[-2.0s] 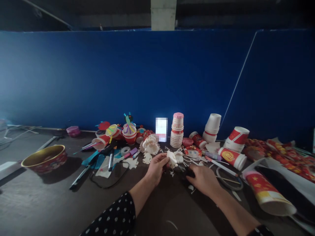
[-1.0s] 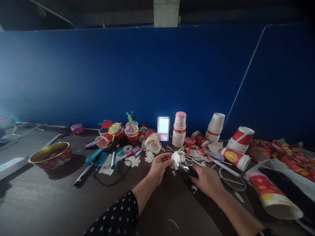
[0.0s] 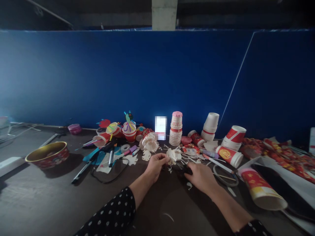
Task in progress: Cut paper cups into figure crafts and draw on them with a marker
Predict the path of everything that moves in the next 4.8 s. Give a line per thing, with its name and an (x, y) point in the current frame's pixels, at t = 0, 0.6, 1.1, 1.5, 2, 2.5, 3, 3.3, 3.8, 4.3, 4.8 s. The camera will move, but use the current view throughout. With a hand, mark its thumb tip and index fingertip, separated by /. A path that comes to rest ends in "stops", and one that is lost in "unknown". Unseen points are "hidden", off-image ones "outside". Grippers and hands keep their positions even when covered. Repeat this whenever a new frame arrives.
black-handled scissors: (183, 167) (184, 168) (184, 164) (187, 162) (188, 161) (188, 161) (185, 163) (184, 164) (184, 164) (185, 162) (182, 167)
white leaf-shaped paper cutout: (171, 156) (172, 157) (172, 157) (175, 159) (178, 158) (177, 159) (176, 162) (175, 164) stops
left hand: (171, 157)/(168, 160) (172, 157)/(169, 160) (172, 162)/(171, 158) (175, 163)/(172, 163) (177, 163)/(176, 162) (176, 163)/(174, 166) (175, 160)/(173, 165) (176, 163)/(173, 165) (176, 163)/(171, 166) (176, 163)/(173, 163) (174, 160)/(172, 164)
right hand: (187, 173)/(188, 171) (188, 174)/(189, 171) (185, 168)/(189, 171) (179, 166)/(183, 163) (180, 164)/(184, 162) (179, 164)/(183, 163) (178, 167)/(181, 164) (177, 168)/(179, 164) (176, 169)/(178, 165) (183, 164)/(183, 165) (185, 171)/(184, 167)

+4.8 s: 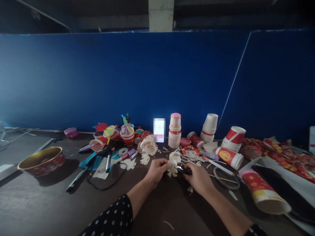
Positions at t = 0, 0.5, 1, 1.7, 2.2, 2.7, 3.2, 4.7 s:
black-handled scissors: (182, 170) (183, 171) (182, 172) (182, 172) (182, 172) (183, 173) (185, 179) (185, 179)
white leaf-shaped paper cutout: (173, 168) (173, 167) (173, 168) (173, 168) (173, 168) (172, 169) (173, 170) (174, 176)
thin white tape roll: (226, 178) (226, 178) (226, 178) (226, 178) (226, 178) (226, 178) (226, 178) (206, 155)
left hand: (173, 163)/(172, 167) (174, 163)/(170, 168) (173, 163)/(171, 168) (173, 163)/(170, 169) (174, 165)/(172, 166) (174, 162)/(171, 168) (174, 163)/(171, 167) (179, 169)/(175, 167)
right hand: (185, 175)/(184, 170) (186, 177)/(185, 171) (186, 177)/(185, 171) (186, 178)/(185, 171) (185, 178)/(183, 173) (185, 179)/(183, 173) (193, 169)/(193, 169) (205, 152)/(208, 152)

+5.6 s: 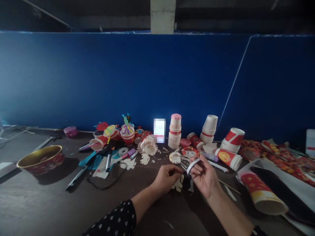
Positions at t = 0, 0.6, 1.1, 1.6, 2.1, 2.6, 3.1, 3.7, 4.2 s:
left hand: (182, 175)/(183, 174) (186, 176)/(185, 173) (184, 174)/(184, 174) (181, 174)/(182, 175) (180, 172)/(179, 178) (179, 173)/(180, 168) (183, 170)/(180, 171) stops
right hand: (199, 153)/(198, 157) (196, 157)/(193, 160) (184, 165)/(179, 159) (180, 173)/(176, 159) (181, 172)/(176, 160) (186, 164)/(184, 161) (182, 166)/(182, 160) (182, 167)/(181, 164) (182, 166)/(181, 161)

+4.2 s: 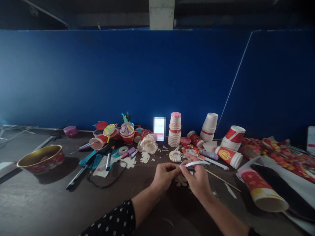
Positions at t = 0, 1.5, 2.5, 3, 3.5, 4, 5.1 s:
white leaf-shaped paper cutout: (181, 179) (180, 175) (176, 177) (175, 177) (176, 176) (179, 171) (175, 180)
thin white tape roll: (196, 165) (198, 164) (188, 160) (187, 159) (186, 157) (196, 156) (188, 158)
left hand: (183, 168)/(182, 169) (179, 164)/(179, 165) (177, 163)/(175, 168) (176, 163)/(175, 167) (178, 164)/(177, 167) (177, 160)/(178, 164) (180, 163)/(177, 168)
right hand: (182, 164)/(182, 159) (185, 162)/(184, 163) (180, 166)/(178, 164) (180, 166)/(179, 164) (181, 164)/(181, 161) (193, 155)/(192, 154) (184, 163)/(183, 160)

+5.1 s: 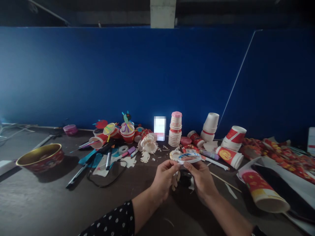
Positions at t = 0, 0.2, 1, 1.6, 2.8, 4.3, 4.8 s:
white leaf-shaped paper cutout: (175, 180) (175, 179) (176, 178) (177, 173) (180, 178) stops
thin white tape roll: (189, 158) (188, 158) (211, 154) hidden (211, 173) stops
left hand: (181, 163)/(177, 168) (181, 163)/(177, 167) (181, 164)/(180, 166) (180, 165)/(178, 166) (180, 165)/(179, 168) (177, 166)/(179, 167) (177, 169)/(177, 172)
right hand: (185, 163)/(184, 160) (184, 163)/(183, 160) (202, 159)/(202, 158) (199, 165)/(200, 166) (178, 168)/(180, 175) (180, 167)/(177, 170) (181, 170)/(177, 173)

